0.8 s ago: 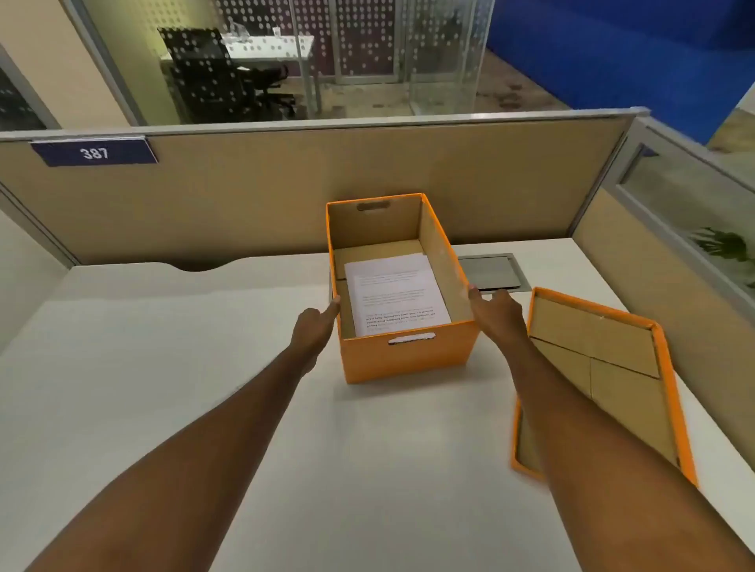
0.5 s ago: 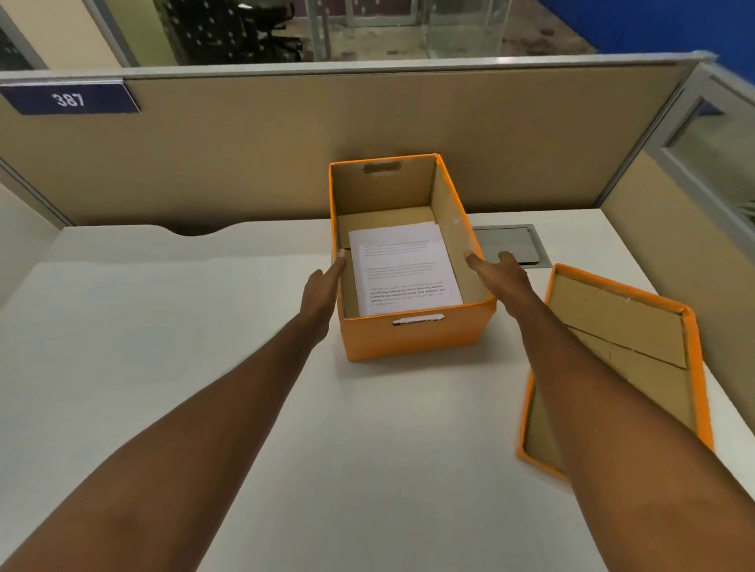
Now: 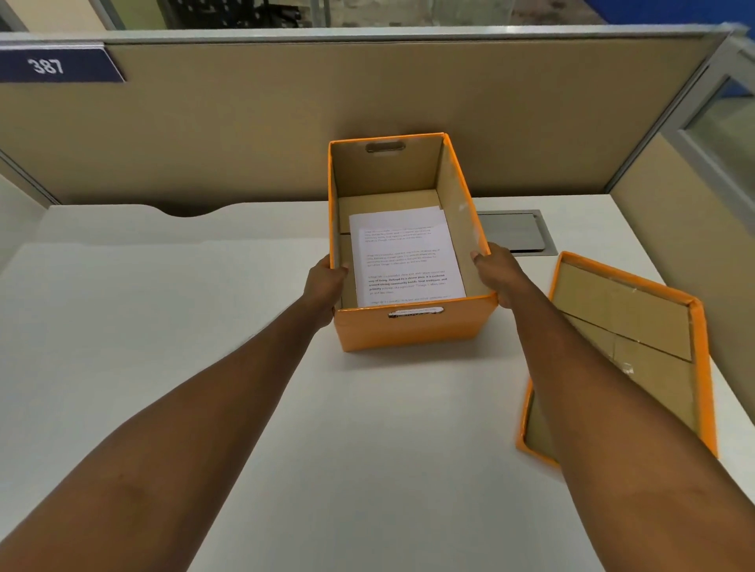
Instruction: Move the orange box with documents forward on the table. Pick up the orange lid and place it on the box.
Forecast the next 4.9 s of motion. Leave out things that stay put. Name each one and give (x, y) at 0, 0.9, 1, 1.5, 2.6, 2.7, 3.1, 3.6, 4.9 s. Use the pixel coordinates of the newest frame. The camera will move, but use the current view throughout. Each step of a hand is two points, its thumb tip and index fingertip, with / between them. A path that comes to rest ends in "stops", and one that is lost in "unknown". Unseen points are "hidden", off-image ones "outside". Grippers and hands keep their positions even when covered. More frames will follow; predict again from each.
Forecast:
orange cardboard box with documents: (405, 245) (313, 378) (301, 410) (252, 452) outside stops
orange box lid: (621, 360) (621, 360) (621, 360) (621, 360) (590, 366) (590, 368) (586, 362) (607, 295) (281, 364)
left hand: (346, 264)/(345, 257) (211, 442)/(222, 412) (192, 477)/(208, 443) (135, 507)/(155, 489) (552, 425)/(525, 404) (552, 428)/(545, 424) (549, 425)/(524, 421) outside/(693, 398) (96, 554)/(124, 484)
right hand: (476, 250)/(475, 248) (411, 398)/(410, 380) (402, 426)/(403, 404) (354, 472)/(356, 448) (707, 479)/(740, 489) (704, 483)/(729, 493) (710, 471)/(700, 475) (727, 465)/outside (344, 519)/(366, 505)

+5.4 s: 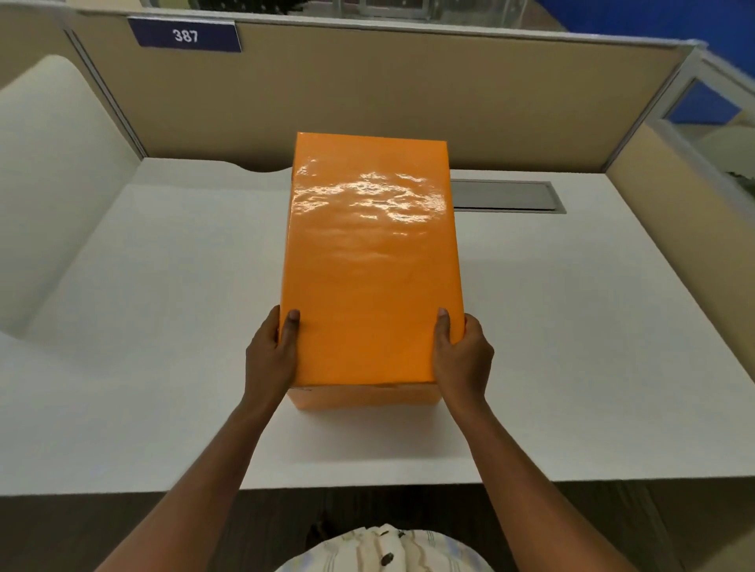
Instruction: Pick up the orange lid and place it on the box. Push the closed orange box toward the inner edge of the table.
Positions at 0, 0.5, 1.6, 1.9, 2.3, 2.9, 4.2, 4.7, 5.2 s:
orange cardboard box with documents: (367, 396) (367, 396) (367, 396) (367, 396) (367, 396) (367, 396) (199, 278) (140, 251) (133, 249)
orange box lid: (370, 259) (368, 267) (367, 277) (367, 279) (369, 281) (365, 273) (191, 171) (126, 155) (119, 155)
left hand: (291, 310)/(297, 303) (293, 306)/(301, 308) (314, 211)/(298, 196) (317, 215)/(299, 197) (321, 217)/(300, 201) (277, 278)/(283, 271) (115, 204)/(117, 190) (48, 182)/(58, 178) (43, 181)/(45, 181)
right hand: (443, 309)/(447, 322) (438, 300)/(449, 312) (402, 219)/(424, 200) (402, 221)/(423, 201) (401, 221)/(424, 202) (445, 270)/(451, 265) (269, 210)/(276, 199) (193, 179)/(203, 172) (181, 179)/(199, 177)

